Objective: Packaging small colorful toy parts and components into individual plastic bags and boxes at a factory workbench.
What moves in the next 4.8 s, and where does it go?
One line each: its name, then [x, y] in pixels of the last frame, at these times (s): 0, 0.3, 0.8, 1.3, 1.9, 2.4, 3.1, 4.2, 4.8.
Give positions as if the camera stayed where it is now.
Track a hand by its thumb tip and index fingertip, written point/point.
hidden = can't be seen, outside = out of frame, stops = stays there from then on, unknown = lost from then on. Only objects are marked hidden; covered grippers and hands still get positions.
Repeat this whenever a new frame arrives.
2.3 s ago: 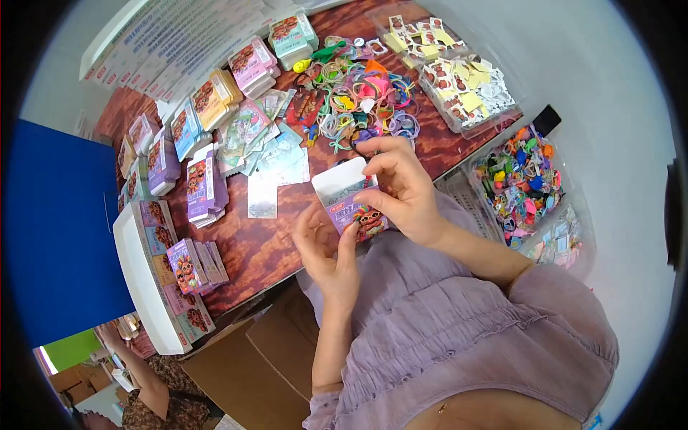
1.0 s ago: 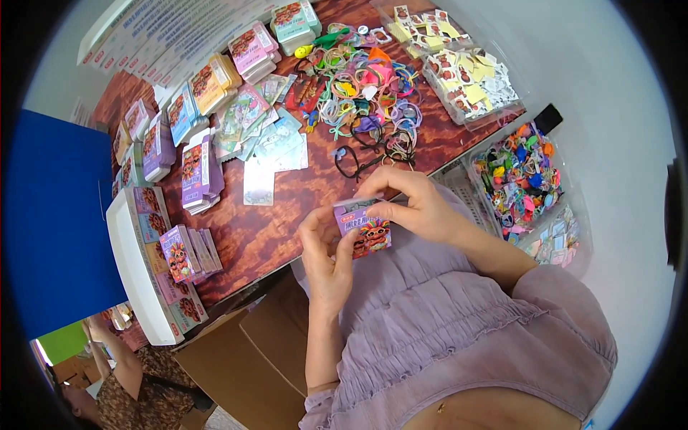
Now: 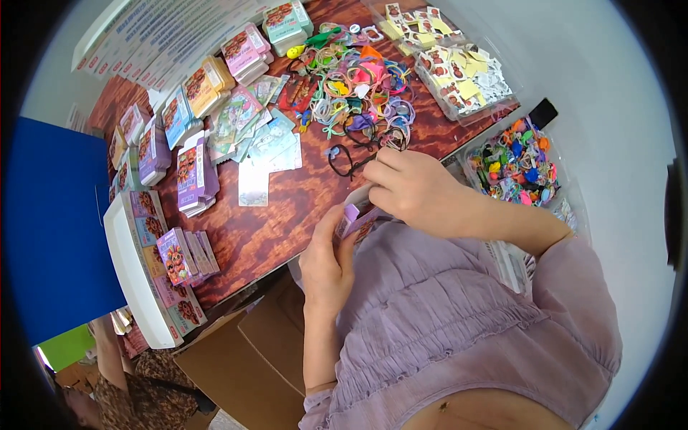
purple cartoon toy box: [359, 217] [360, 220] [359, 223] [359, 228] [361, 232] [360, 234] [355, 235] [164, 261] [164, 267]
left hand: [350, 233]/[333, 208] [349, 236]/[331, 212] [348, 238]/[329, 216] [340, 237]/[321, 213] [348, 238]/[317, 209] [347, 238]/[321, 212] [341, 238]/[335, 214] [194, 267]/[145, 245] [209, 175]/[163, 167]
right hand: [389, 203]/[384, 194] [391, 206]/[383, 194] [385, 206]/[375, 200] [371, 207]/[358, 194] [363, 214]/[361, 206] [378, 219]/[360, 210] [369, 220]/[350, 207] [336, 216]/[328, 214] [333, 218]/[327, 218]

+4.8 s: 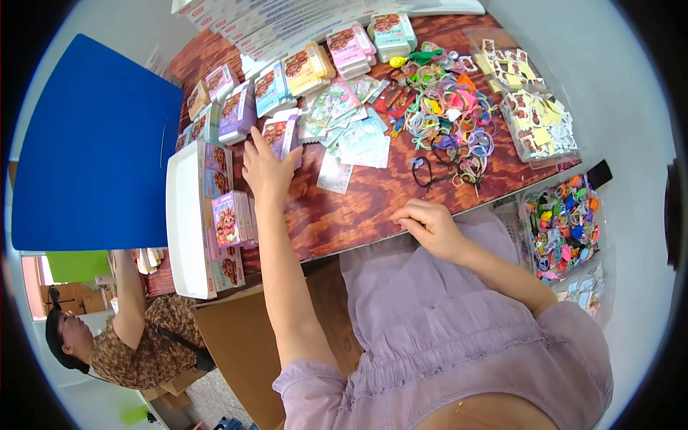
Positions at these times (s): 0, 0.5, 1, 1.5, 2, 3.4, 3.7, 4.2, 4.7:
purple cartoon toy box: [278, 134] [313, 146] [398, 232] [399, 231] [403, 231] [417, 241] [414, 245] [409, 251] [406, 255]
left hand: [294, 149]/[251, 128] [330, 178]/[290, 139] [404, 259]/[415, 221] [416, 253]/[408, 224] [406, 243]/[402, 217] [395, 245]/[387, 221] [397, 244]/[384, 217] [392, 243]/[373, 211] [387, 244]/[388, 223]
right hand: [403, 221]/[398, 219] [402, 218]/[395, 205] [414, 233]/[404, 212] [407, 231]/[405, 215] [421, 231]/[409, 191] [431, 220]/[423, 204] [421, 224]/[420, 218] [426, 235]/[412, 218] [420, 231]/[407, 220]

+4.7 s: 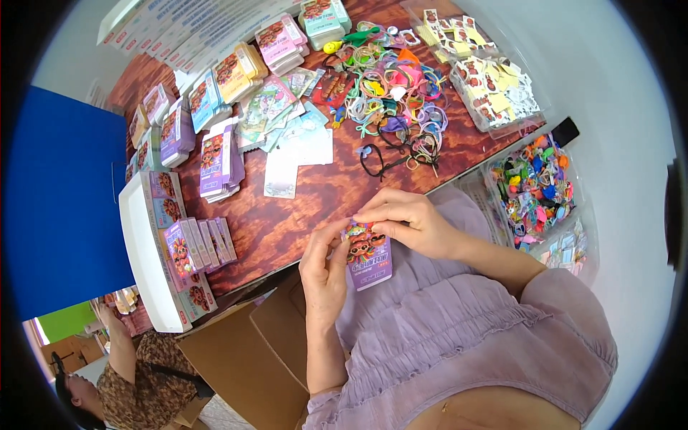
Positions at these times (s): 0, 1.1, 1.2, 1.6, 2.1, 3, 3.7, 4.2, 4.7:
purple cartoon toy box: [368, 254] [285, 234] [289, 228] [312, 222] [314, 222] [315, 226] [311, 226] [308, 234] [321, 222]
pale green holographic card: hidden [277, 125] [289, 145] [310, 199] [322, 206] [320, 215] [314, 220] [308, 232] hidden
small red packet: [332, 88] [332, 88] [332, 88] [332, 88] [332, 88] [332, 88] [332, 88] [321, 69] [350, 186]
left hand: [345, 245]/[342, 222] [312, 240]/[261, 224] [313, 235]/[265, 221] [329, 233]/[286, 208] [334, 233]/[292, 208] [337, 240]/[294, 212] [330, 238]/[290, 211] [334, 253]/[296, 217] [316, 248]/[324, 198]
right hand: [377, 226]/[360, 218] [291, 110]/[292, 106] [308, 127]/[309, 124] [320, 205]/[323, 197] [386, 132]/[391, 129] [401, 111]/[400, 108] [362, 93]/[357, 88] [347, 76]/[348, 73] [363, 201]/[369, 194]

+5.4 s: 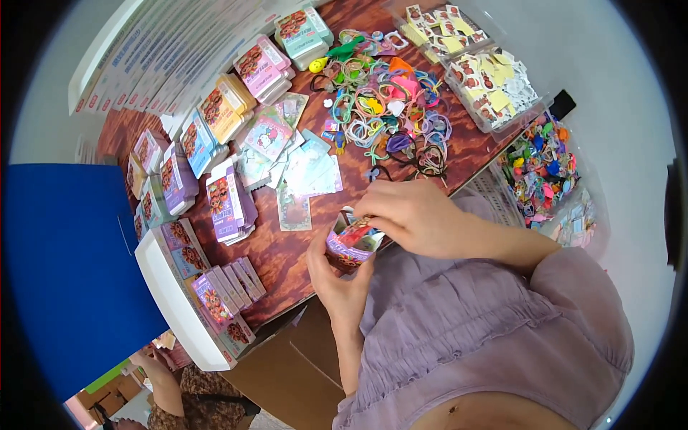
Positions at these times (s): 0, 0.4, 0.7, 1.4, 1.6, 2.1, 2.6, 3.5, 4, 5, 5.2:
purple cartoon toy box: [349, 246] [325, 265] [318, 260] [337, 263] [338, 269] [337, 273] [329, 264] [333, 259] [346, 251] [348, 241] [344, 242]
small red packet: [354, 232] [348, 244] [345, 251] [338, 265] [340, 271] [341, 276] [335, 268] hidden hidden hidden hidden
purple hair tie with charm: [399, 144] [399, 144] [399, 144] [403, 141] [401, 140] [400, 142] [409, 131] [408, 131] [337, 238] hidden hidden
left hand: [369, 255]/[328, 230] [353, 269]/[314, 243] [344, 269]/[301, 249] [344, 275]/[308, 238] [352, 273]/[312, 242] [360, 272]/[312, 245] [361, 270]/[310, 242] [360, 264]/[314, 242] [365, 259]/[321, 239] [374, 254]/[328, 228] [371, 257]/[327, 229]
right hand: [374, 226]/[363, 215] [339, 261]/[316, 247] [337, 259]/[324, 245] [402, 141]/[408, 131] [402, 141]/[406, 132] [402, 141]/[404, 133] [402, 130]/[406, 131] [405, 129]/[406, 128] [336, 240]/[333, 228] [451, 126]/[449, 126] [497, 75]/[497, 77]

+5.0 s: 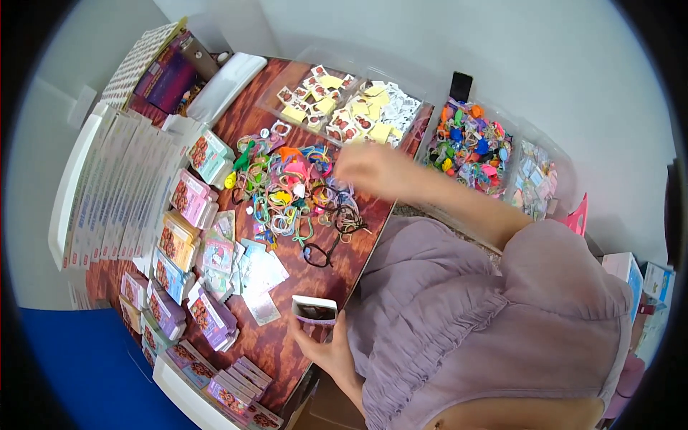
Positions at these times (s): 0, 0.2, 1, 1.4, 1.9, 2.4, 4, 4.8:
purple cartoon toy box: [314, 313] [312, 315] [316, 312] [316, 311] [312, 315] [313, 315] [322, 313] [360, 333]
small cartoon sticker: hidden hidden [382, 85] [390, 106] [394, 92] [390, 113] hidden hidden
left hand: [340, 315]/[294, 310] [340, 317]/[294, 311] [344, 316]/[296, 310] [345, 314]/[298, 308] [342, 318]/[295, 311] [342, 319]/[295, 312] [347, 305]/[305, 306] [366, 338]/[323, 335]
right hand: [342, 183]/[343, 184] [374, 108]/[376, 109] [377, 85]/[374, 87] [391, 109]/[389, 106] [395, 100]/[388, 99] [394, 119]/[390, 113] [322, 306]/[307, 300] [360, 319]/[345, 314]

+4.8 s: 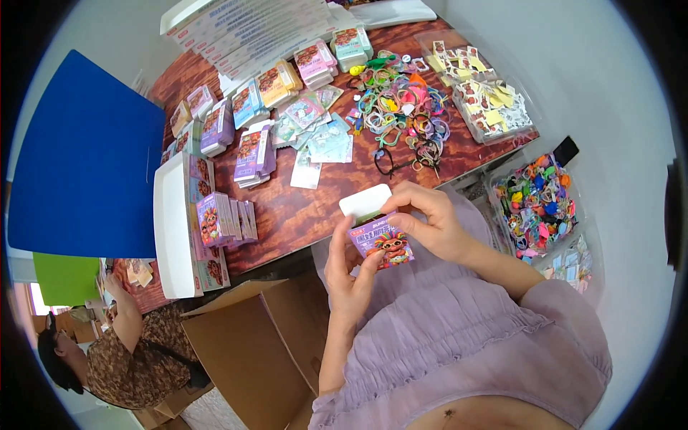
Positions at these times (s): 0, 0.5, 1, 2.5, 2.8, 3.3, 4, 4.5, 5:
purple cartoon toy box: [381, 239] [375, 247] [348, 233] [214, 226] [232, 229] [245, 228] [199, 192] [175, 178] [177, 180]
stack of purple toy boxes: [231, 220] [231, 220] [231, 220] [231, 220] [240, 221] [246, 224] [174, 184] [156, 176] [159, 180]
left hand: [378, 251]/[348, 219] [370, 253]/[338, 225] [347, 239]/[314, 207] [211, 225]/[189, 215] [222, 220]/[219, 220] [234, 222]/[235, 219] [201, 182]/[159, 200] [169, 166]/[135, 194] [178, 169]/[139, 197]
right hand: [393, 223]/[385, 209] [377, 234]/[372, 225] [348, 213]/[340, 207] [255, 209]/[253, 203] [250, 202]/[260, 209] [249, 190]/[253, 209] [164, 152]/[160, 170] [134, 158]/[139, 175] [134, 166]/[143, 180]

